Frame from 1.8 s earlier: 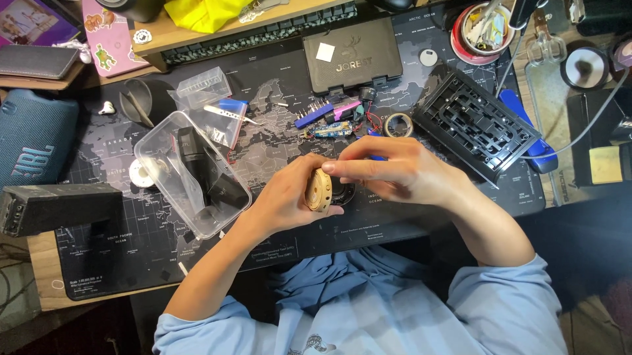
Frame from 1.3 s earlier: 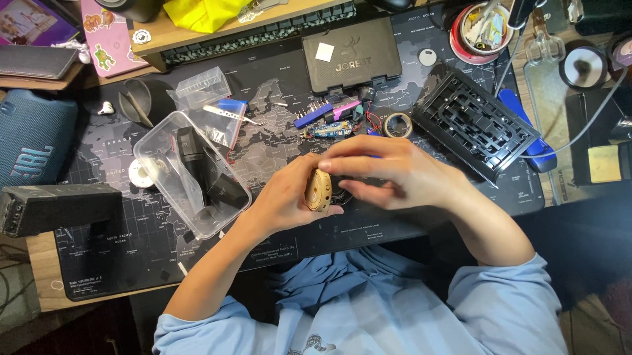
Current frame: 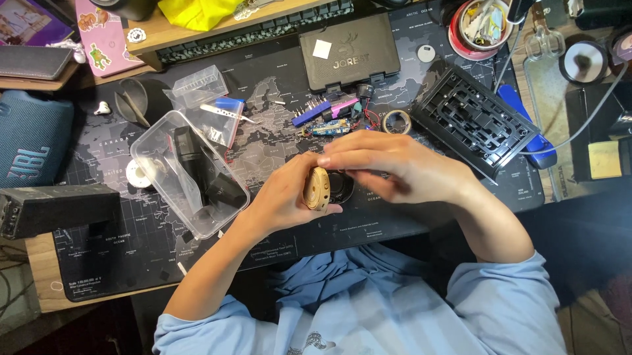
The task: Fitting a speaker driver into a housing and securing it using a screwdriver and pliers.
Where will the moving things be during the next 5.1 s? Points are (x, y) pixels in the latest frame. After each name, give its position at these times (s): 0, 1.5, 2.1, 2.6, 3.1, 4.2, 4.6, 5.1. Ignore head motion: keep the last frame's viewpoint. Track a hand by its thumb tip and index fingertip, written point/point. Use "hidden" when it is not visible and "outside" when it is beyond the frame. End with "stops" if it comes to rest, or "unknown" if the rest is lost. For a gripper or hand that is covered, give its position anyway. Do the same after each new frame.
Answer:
round gold speaker cap: (317, 188) (316, 187) (316, 186) (316, 187) (317, 187) (304, 180) (308, 190) (311, 207)
orange and black screwdriver: hidden hidden hidden hidden hidden (394, 98) (389, 103) (385, 118)
left hand: (339, 209)/(326, 165) (337, 204)/(321, 164) (337, 206)/(323, 162) (337, 205)/(323, 162) (337, 206)/(323, 163) (335, 210)/(320, 161) (338, 213)/(317, 164) (343, 212)/(315, 180)
right hand: (349, 171)/(325, 167) (338, 170)/(316, 159) (339, 167)/(319, 158) (335, 168)/(322, 165) (343, 170)/(320, 166) (367, 116)/(408, 50) (363, 124)/(399, 59) (363, 137)/(398, 72)

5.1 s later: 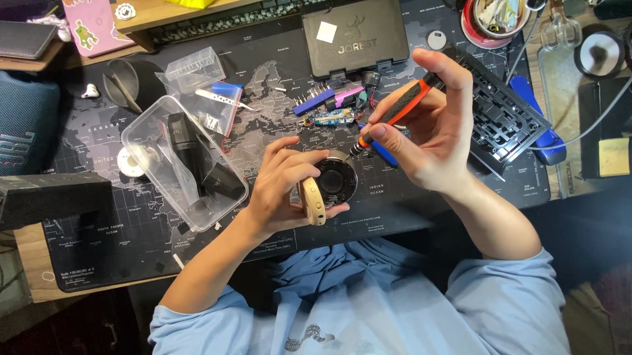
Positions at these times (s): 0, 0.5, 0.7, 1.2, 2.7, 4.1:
round gold speaker cap: (313, 201) (311, 197) (311, 195) (311, 190) (320, 180) (329, 181)
orange and black screwdriver: (397, 110) (396, 116) (390, 132) (383, 146) hidden (338, 154)
left hand: (346, 207)/(318, 173) (347, 212)/(317, 169) (347, 211)/(315, 167) (346, 204)/(314, 167) (350, 192)/(323, 161) (347, 201)/(332, 149)
right hand: (372, 130)/(415, 60) (370, 135)/(412, 67) (365, 153)/(397, 91) (355, 158)/(375, 114) (339, 152)/(335, 144) (337, 157)/(326, 141)

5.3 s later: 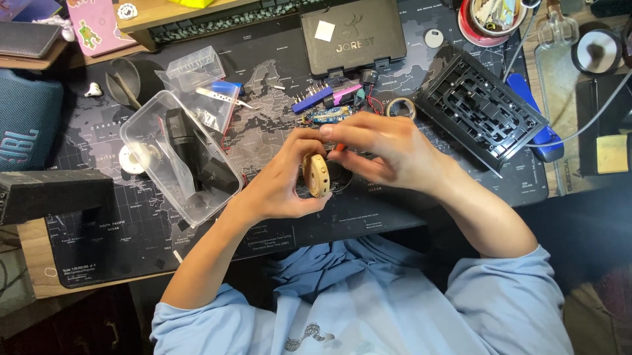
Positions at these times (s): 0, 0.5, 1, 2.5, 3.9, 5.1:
orange and black screwdriver: (339, 148) (333, 151) hidden hidden (341, 147) (355, 126)
left hand: (324, 197)/(325, 152) (324, 196)/(321, 156) (326, 195)/(322, 155) (327, 195)/(323, 151) (329, 197)/(325, 151) (343, 217)/(324, 158)
right hand: (334, 151)/(321, 130) (342, 154)/(320, 139) (330, 154)/(316, 142) (330, 161)/(321, 148) (341, 153)/(325, 129) (337, 142)/(347, 95)

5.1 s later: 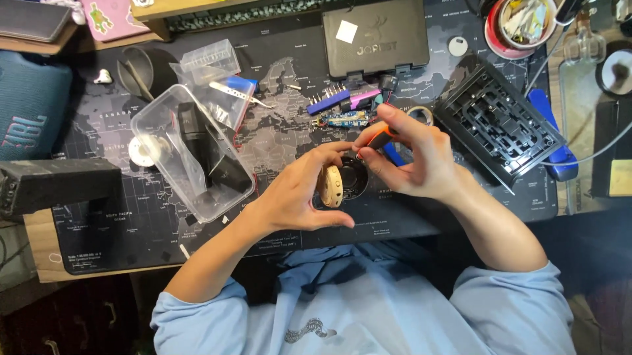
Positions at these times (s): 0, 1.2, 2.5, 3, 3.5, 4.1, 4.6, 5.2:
round gold speaker cap: (331, 186) (330, 184) (329, 166) (322, 168) (321, 162) hidden hidden hidden
cylindrical speaker housing with black driver: (349, 177) (350, 180) (345, 179) hidden hidden hidden hidden (367, 153)
orange and black screwdriver: (375, 137) (364, 163) (391, 129) (389, 115) (387, 118) (381, 116) (393, 103) (358, 121)
left hand: (354, 225)/(339, 165) (351, 215)/(334, 165) (352, 171)/(347, 168) (353, 167)/(349, 169) (348, 164)/(351, 142) (352, 149)/(355, 150) (355, 158)/(360, 146) (342, 159)/(346, 153)
right hand: (354, 151)/(371, 107) (362, 166)/(357, 160) (375, 134)/(398, 88) (378, 128)/(396, 71) (381, 124)/(392, 75) (377, 122)/(383, 73) (387, 110)/(407, 56) (371, 169)/(364, 148)

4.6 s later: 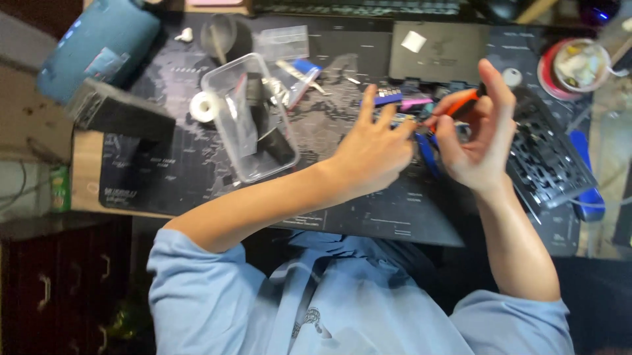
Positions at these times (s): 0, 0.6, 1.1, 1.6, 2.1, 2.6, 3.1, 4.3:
cylindrical speaker housing with black driver: hidden (410, 154) (404, 164) (399, 162) (400, 165) (398, 164) (399, 165) (395, 169)
orange and black screwdriver: (456, 106) (411, 122) (407, 129) (404, 135) stops
left hand: (399, 156)/(405, 147) (384, 156)/(388, 152) (385, 154)/(389, 150) (376, 162)/(383, 147) (378, 162)/(384, 151) (376, 162)/(382, 149) (381, 163)/(382, 149) (383, 158)/(382, 151)
right hand: (446, 113)/(484, 64) (413, 168)/(410, 148) (389, 188)/(399, 158) (386, 188)/(398, 159) (387, 189)/(398, 160) (386, 188)/(399, 160) (388, 187)/(395, 156) (381, 193)/(389, 153)

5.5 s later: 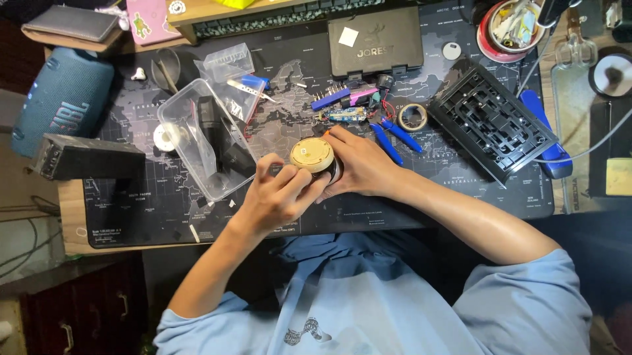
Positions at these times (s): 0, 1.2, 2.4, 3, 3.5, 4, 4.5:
round gold speaker cap: (312, 155) (314, 157) (315, 159) (324, 160) (323, 160) (329, 162) (325, 158)
left hand: (319, 177)/(317, 183) (319, 168)/(324, 177) (309, 168)/(323, 181) (313, 177)/(316, 179) (315, 185)/(338, 184) (335, 188)/(332, 181) (320, 181)/(320, 185)
right hand: (319, 200)/(318, 147) (322, 205)/(319, 152) (322, 208)/(320, 153) (325, 197)/(325, 151) (324, 193)/(325, 154) (320, 186)/(325, 153) (316, 206)/(323, 150)

